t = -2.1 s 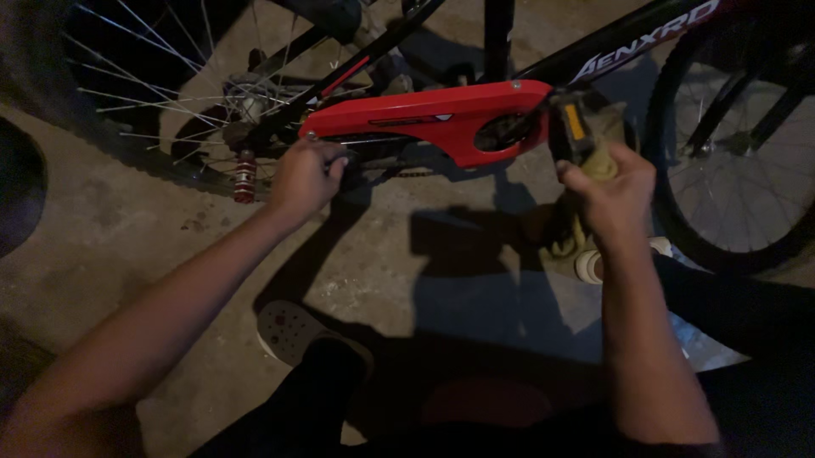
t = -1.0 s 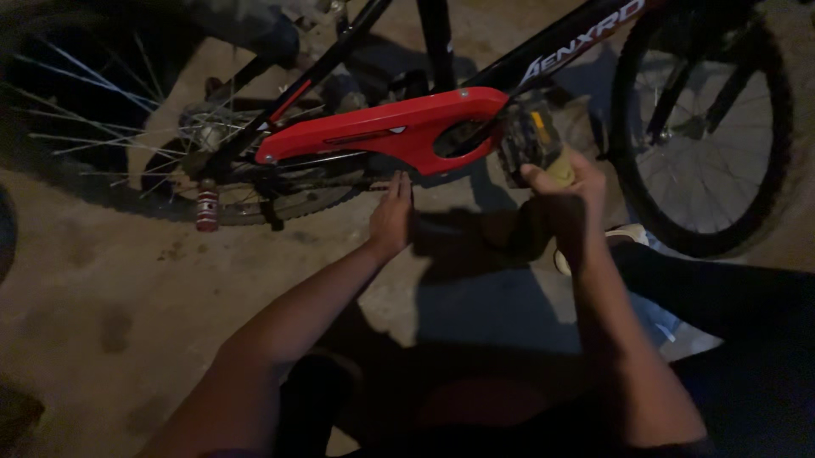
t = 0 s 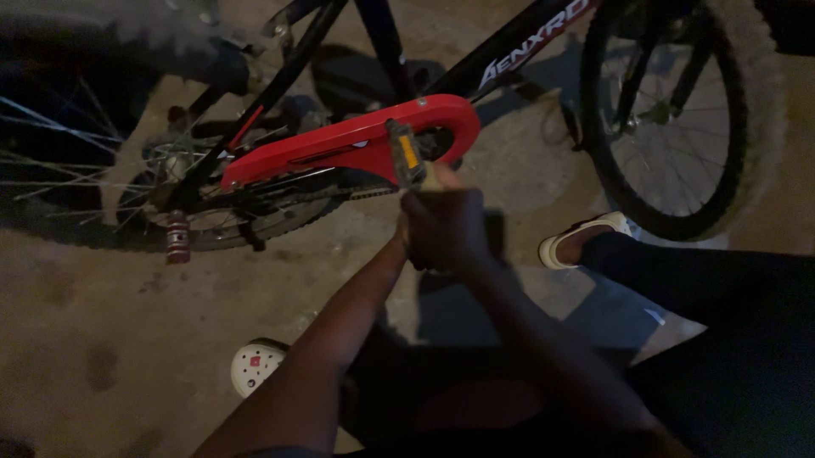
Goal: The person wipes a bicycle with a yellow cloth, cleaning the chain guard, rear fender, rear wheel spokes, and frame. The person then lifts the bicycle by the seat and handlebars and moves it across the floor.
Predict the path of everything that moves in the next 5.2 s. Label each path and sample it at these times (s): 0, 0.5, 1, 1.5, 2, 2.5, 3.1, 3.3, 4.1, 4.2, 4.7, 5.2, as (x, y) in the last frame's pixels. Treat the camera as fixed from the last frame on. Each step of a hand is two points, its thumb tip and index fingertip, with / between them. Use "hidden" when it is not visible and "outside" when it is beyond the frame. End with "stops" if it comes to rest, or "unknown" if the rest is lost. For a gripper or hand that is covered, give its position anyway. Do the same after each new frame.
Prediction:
yellow cloth: (433, 184) (408, 196) (398, 235) (457, 247) (425, 226) (444, 219) (434, 182) (441, 171) (423, 184) (422, 185) (427, 184) (428, 179)
bicycle pedal with orange reflector: (406, 155) (395, 165) (360, 195) (376, 198) stops
left hand: (456, 213)/(450, 187) (426, 222)/(409, 194) (432, 239)/(417, 202) (416, 223)/(391, 190) (355, 194)/(347, 179) (364, 190)/(363, 173) (379, 192)/(383, 188) (381, 196)/(384, 187) (372, 185)/(378, 182) (394, 186)/(384, 190) (396, 183)/(386, 192) (371, 189)/(381, 186)
right hand: (405, 196)/(408, 174) (410, 215)/(414, 206) (356, 243)/(358, 212) (443, 218)/(439, 205) (421, 190)/(414, 181) (447, 173)/(449, 173) (437, 160)/(445, 147) (443, 170)/(446, 142) (432, 162)/(441, 148) (432, 159)/(441, 150) (442, 154)/(451, 142) (444, 147)/(454, 146)

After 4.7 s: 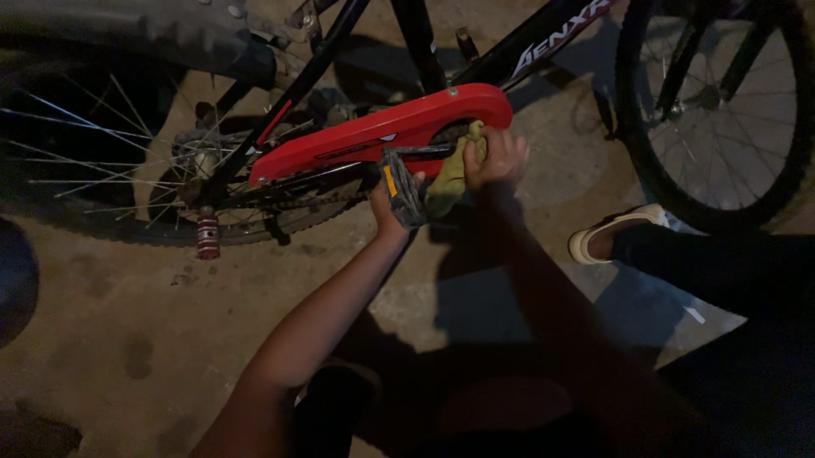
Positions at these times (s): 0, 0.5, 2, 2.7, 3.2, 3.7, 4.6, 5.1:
left hand: (421, 173)/(409, 181) (394, 178)/(403, 175) (392, 174)/(401, 171) (407, 188)/(406, 183) (389, 182)/(381, 176) (420, 87)/(409, 98) (428, 91)/(410, 117) (434, 81)/(426, 116)
right hand: (470, 142)/(480, 130) (473, 135)/(483, 134) (464, 135)/(476, 139) (460, 128)/(476, 137) stops

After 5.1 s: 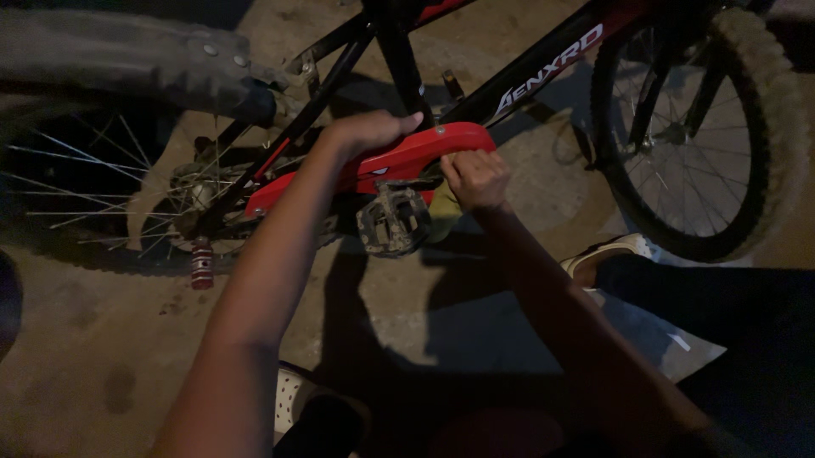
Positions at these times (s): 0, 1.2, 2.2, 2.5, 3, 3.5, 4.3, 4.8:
yellow cloth: (444, 207) (456, 242) stops
left hand: (420, 116)/(413, 147) (426, 116)/(429, 139) (429, 112)/(435, 138) (434, 113)/(433, 133) (446, 115)/(440, 138) (432, 116)/(429, 134) (427, 131)/(419, 133) (434, 127)/(426, 140)
right hand: (444, 157)/(458, 169) (477, 204)/(482, 215) (462, 162)/(480, 181) (452, 162)/(475, 179) (453, 157)/(483, 124) (452, 155)/(475, 124) (453, 161)/(484, 128) (453, 163)/(493, 132)

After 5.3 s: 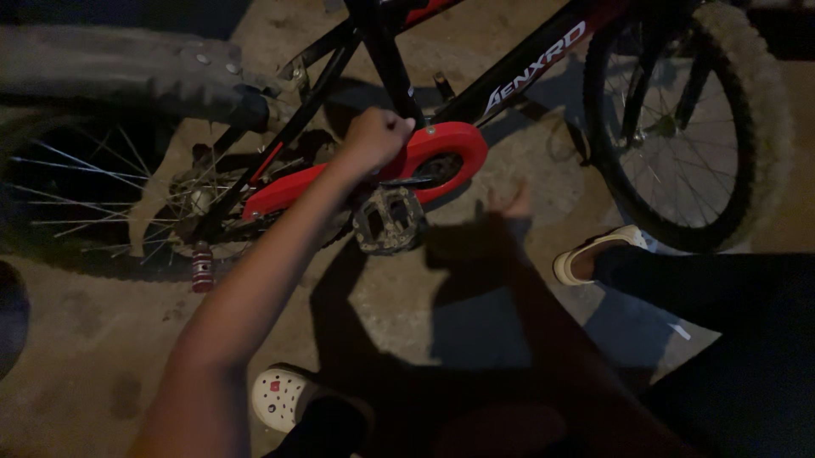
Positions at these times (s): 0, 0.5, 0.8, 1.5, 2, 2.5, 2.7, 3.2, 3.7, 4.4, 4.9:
yellow cloth: (456, 239) (480, 162) (456, 141) (458, 144) (423, 146) (423, 143) (420, 143) (410, 145) (379, 130) (216, 109) (221, 103)
left hand: (412, 123)/(405, 132) (371, 158)/(369, 140) (336, 183)/(333, 161) (335, 196)/(335, 163) (336, 195)/(341, 161) (337, 194)/(340, 160) (338, 194)/(341, 159) (341, 195)/(342, 156) (242, 164)/(218, 163) (19, 72)/(40, 82) (42, 87)/(47, 94)
right hand: (489, 184)/(519, 167) (503, 155)/(497, 120) (395, 157)/(376, 140) (460, 147)/(474, 118) (430, 147)/(421, 127) (401, 157)/(396, 146) (374, 165)/(362, 151) (402, 153)/(393, 141) (377, 117)/(375, 105) (218, 104)/(191, 63) (219, 102)/(179, 76)

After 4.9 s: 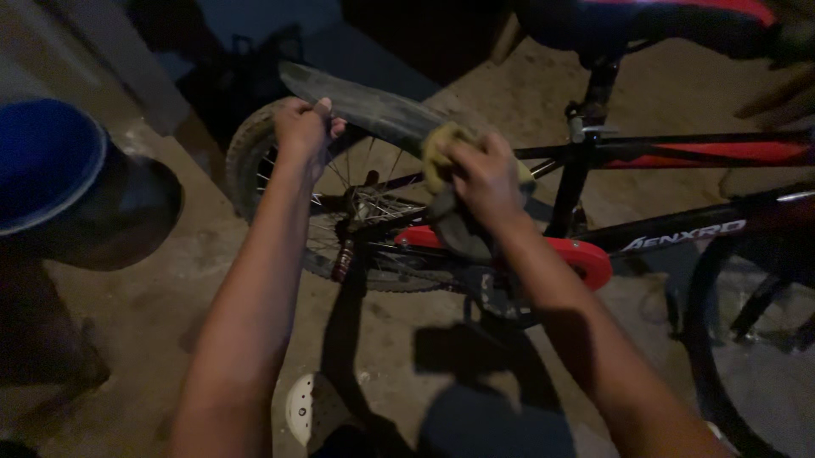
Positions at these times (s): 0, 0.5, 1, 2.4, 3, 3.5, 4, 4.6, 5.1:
yellow cloth: (455, 172) (439, 152) (458, 173) (482, 190) (472, 194) (469, 200) (440, 221) (440, 202) (455, 209)
left hand: (327, 98)/(325, 103) (327, 102)/(323, 108) (329, 101)/(319, 106) (400, 112)/(396, 120) (416, 129)/(400, 130) stops
right hand: (449, 169)/(443, 144) (400, 145)/(396, 127) (434, 161)/(422, 151) (480, 174)/(475, 167) (464, 187)/(452, 181) (466, 200)/(452, 193) (471, 192)/(483, 186) (459, 160)/(491, 159) (478, 187)/(501, 159)

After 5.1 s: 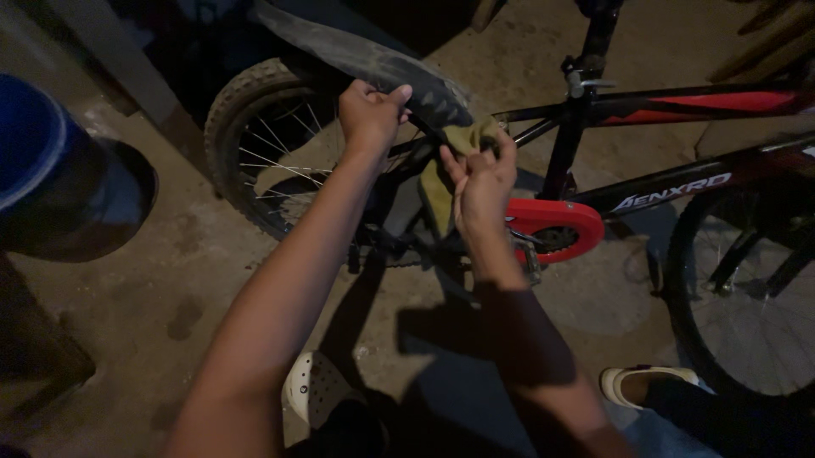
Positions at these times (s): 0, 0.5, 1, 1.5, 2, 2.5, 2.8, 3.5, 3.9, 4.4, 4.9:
yellow cloth: (446, 176) (446, 167) (440, 168) (446, 167) (446, 163) (447, 163) (444, 161) (434, 157) (431, 155) (438, 164) (493, 136)
right hand: (469, 151)/(491, 121) (469, 106)/(481, 111) (467, 107)/(484, 116) (470, 106)/(478, 104) (465, 117)/(479, 107) (472, 98)/(484, 93) (463, 112)/(482, 103) (445, 120)/(467, 101) (430, 123)/(466, 98) (459, 129)/(477, 109) (449, 114)/(444, 84)

